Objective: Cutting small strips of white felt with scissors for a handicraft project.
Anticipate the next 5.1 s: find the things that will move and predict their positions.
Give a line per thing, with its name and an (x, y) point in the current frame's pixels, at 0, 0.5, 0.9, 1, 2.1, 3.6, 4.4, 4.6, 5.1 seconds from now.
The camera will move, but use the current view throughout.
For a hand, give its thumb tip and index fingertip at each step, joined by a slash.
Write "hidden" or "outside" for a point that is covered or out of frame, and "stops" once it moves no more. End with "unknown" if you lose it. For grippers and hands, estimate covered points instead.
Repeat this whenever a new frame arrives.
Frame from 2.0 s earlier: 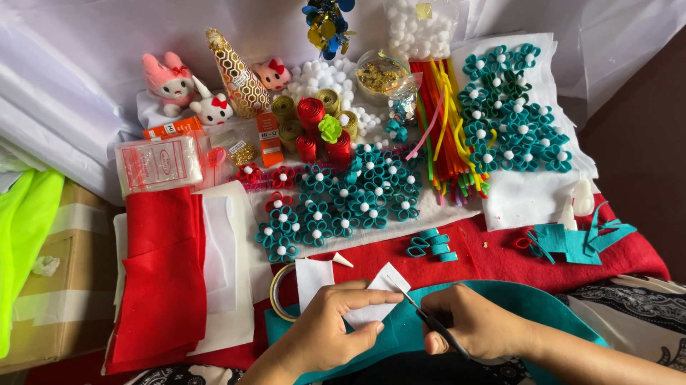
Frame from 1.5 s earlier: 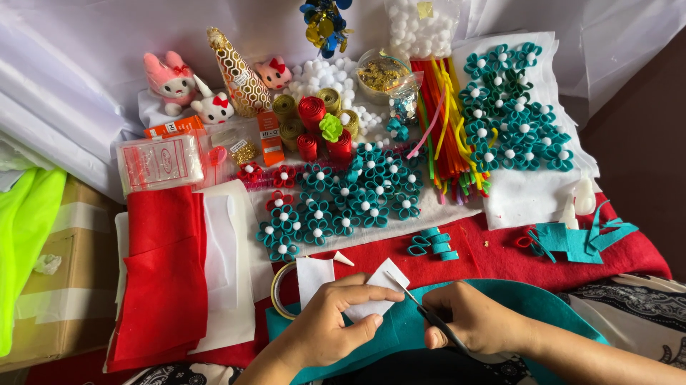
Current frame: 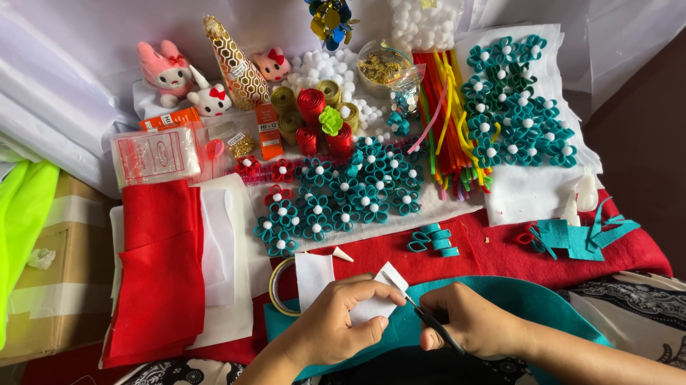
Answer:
black-handled scissors: (428, 317) (427, 317) (427, 317) (426, 316) (430, 299) (427, 311) stops
left hand: (386, 319)/(404, 304) (388, 324)/(406, 306) (393, 330)/(413, 310) (394, 329)/(413, 309) (380, 309)/(387, 301) (385, 309)/(400, 286) (389, 314)/(408, 293) stops
right hand: (418, 341)/(433, 336) (417, 341)/(435, 334) (419, 341)/(430, 335) (418, 339)/(431, 334) (419, 317)/(445, 319) (419, 330)/(442, 331) (422, 333)/(437, 331) (418, 330)/(442, 329) (417, 331)/(440, 330)

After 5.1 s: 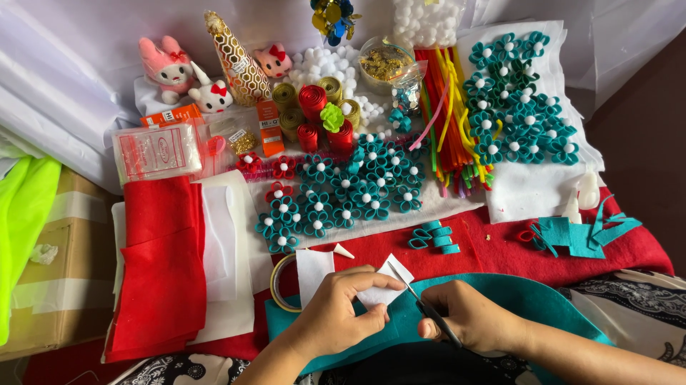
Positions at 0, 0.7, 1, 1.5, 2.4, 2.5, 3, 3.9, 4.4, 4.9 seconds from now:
black-handled scissors: (427, 308) (428, 309) (426, 306) (426, 304) (426, 292) (427, 283) (424, 289) (427, 281) (430, 310) (427, 296)
small white felt piece: (385, 286) (387, 290) (386, 289) (385, 290) (377, 301) (374, 304) (389, 302) (385, 259) (374, 272) (381, 277)
left hand: (388, 308)/(405, 288) (390, 314)/(410, 295) (391, 312)/(409, 293) (390, 310)/(408, 290) (371, 323)/(386, 320) (370, 326)/(381, 320) (394, 321)/(390, 291) (373, 273)/(378, 261) (385, 290)/(370, 267) (396, 290)/(372, 274)
right hand: (417, 327)/(439, 327) (420, 329)/(441, 326) (418, 327)/(441, 325) (416, 325)/(440, 322) (410, 320)/(447, 301) (412, 309)/(447, 290) (405, 312)/(416, 310) (422, 295)/(409, 301) (425, 333)/(443, 332) (417, 313)/(435, 318)

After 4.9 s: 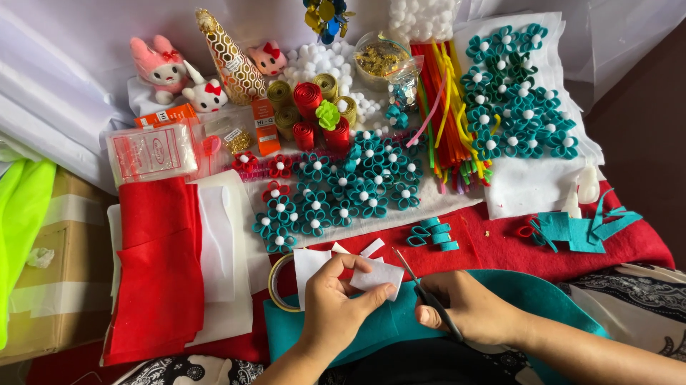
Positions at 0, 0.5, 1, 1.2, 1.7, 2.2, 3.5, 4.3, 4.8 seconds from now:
small white felt piece: (378, 277) (373, 273) (380, 256) (387, 262) (387, 264) (385, 267) (377, 264) (382, 271) (381, 271)
left hand: (394, 290)/(370, 274) (390, 281)/(367, 271) (376, 274)/(371, 259) (384, 280)/(376, 267) (387, 282)/(380, 274) (394, 286)/(399, 273) (391, 284)/(389, 271) (397, 290)/(398, 275) (396, 288)/(399, 275)
right hand: (416, 313)/(434, 318) (409, 305)/(440, 310) (412, 299)/(408, 307) (413, 295)/(409, 303) (417, 309)/(408, 315) (414, 320)/(411, 321) (411, 319)/(439, 320) (413, 324)/(432, 323) (413, 322)/(438, 321)

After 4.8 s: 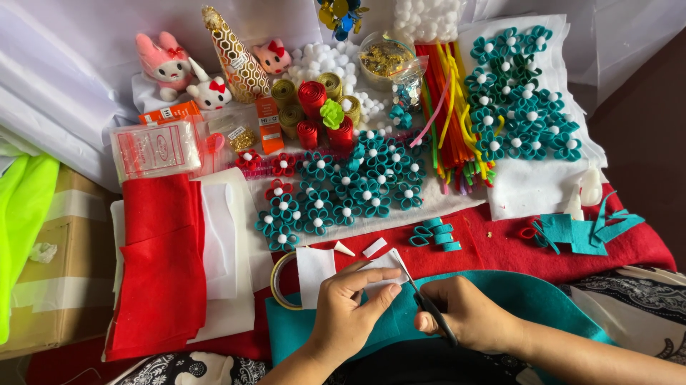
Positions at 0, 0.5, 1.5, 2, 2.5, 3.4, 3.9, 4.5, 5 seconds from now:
black-handled scissors: (423, 301) (424, 304) (425, 301) (426, 303) (425, 298) (424, 300) (453, 270) stops
small white felt piece: (384, 268) (389, 277) (385, 273) (392, 281) (390, 277) (383, 261) (402, 278) (419, 287) (403, 278)
left hand: (399, 286)/(402, 273) (404, 293)/(406, 282) (402, 287)/(403, 278) (410, 296)/(410, 288) (404, 291)/(405, 278) (384, 275)/(379, 262) (402, 294)/(400, 263) (419, 311)/(408, 269) (404, 294)/(393, 274)
right hand: (415, 320)/(440, 320) (418, 324)/(426, 324) (414, 319)/(435, 321) (419, 320)/(430, 321) (415, 317)/(432, 321) (423, 315)/(409, 319) (425, 282)/(431, 285) (424, 285)/(430, 275) (421, 282)/(431, 275)

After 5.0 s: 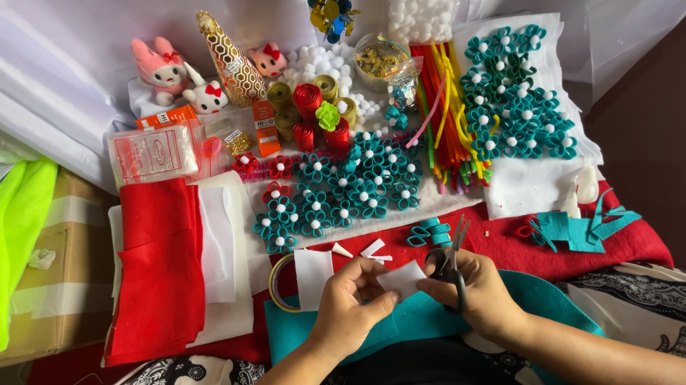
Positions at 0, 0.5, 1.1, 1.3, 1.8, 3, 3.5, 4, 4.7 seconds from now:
black-handled scissors: (450, 267) (418, 303) (422, 295) (421, 293) (423, 293) stops
small white felt piece: (401, 280) (381, 257) (391, 263) (390, 262) (389, 260) (386, 265) (386, 265) (390, 271) (388, 270)
left hand: (401, 296)/(391, 276) (375, 275)/(382, 266) (384, 279)/(390, 271) (383, 279)/(389, 271) (382, 279)/(389, 269) (392, 280)/(396, 269) (389, 280)/(395, 270) (395, 286)/(402, 279) (394, 285)/(400, 276)
right hand: (419, 284)/(429, 277) (415, 326)/(399, 318) (415, 314)/(406, 317) (413, 312)/(409, 320) (414, 310)/(430, 322) (413, 315)/(430, 328) (413, 316)/(429, 329) (415, 316)/(438, 323) (414, 317)/(431, 327)

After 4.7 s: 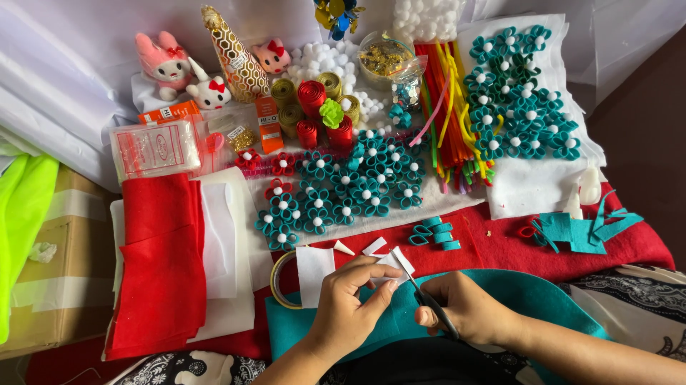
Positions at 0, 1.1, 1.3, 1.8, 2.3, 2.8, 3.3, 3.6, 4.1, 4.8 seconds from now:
left hand: (396, 282)/(402, 273) (394, 282)/(396, 269) (394, 280)/(379, 275) (400, 285)/(390, 279) (395, 279)/(384, 269) (392, 274)/(395, 268) (397, 278)/(398, 278) (394, 276)/(396, 278) (396, 277)/(395, 287) (396, 278)/(396, 286)
right hand: (415, 314)/(432, 324) (422, 305)/(423, 318) (421, 317)/(411, 319) (414, 324)/(426, 329) (413, 319)/(429, 331) (412, 320)/(436, 327) (412, 321)/(438, 322) (410, 320)/(428, 330) (412, 321)/(439, 321) (411, 321)/(433, 326)

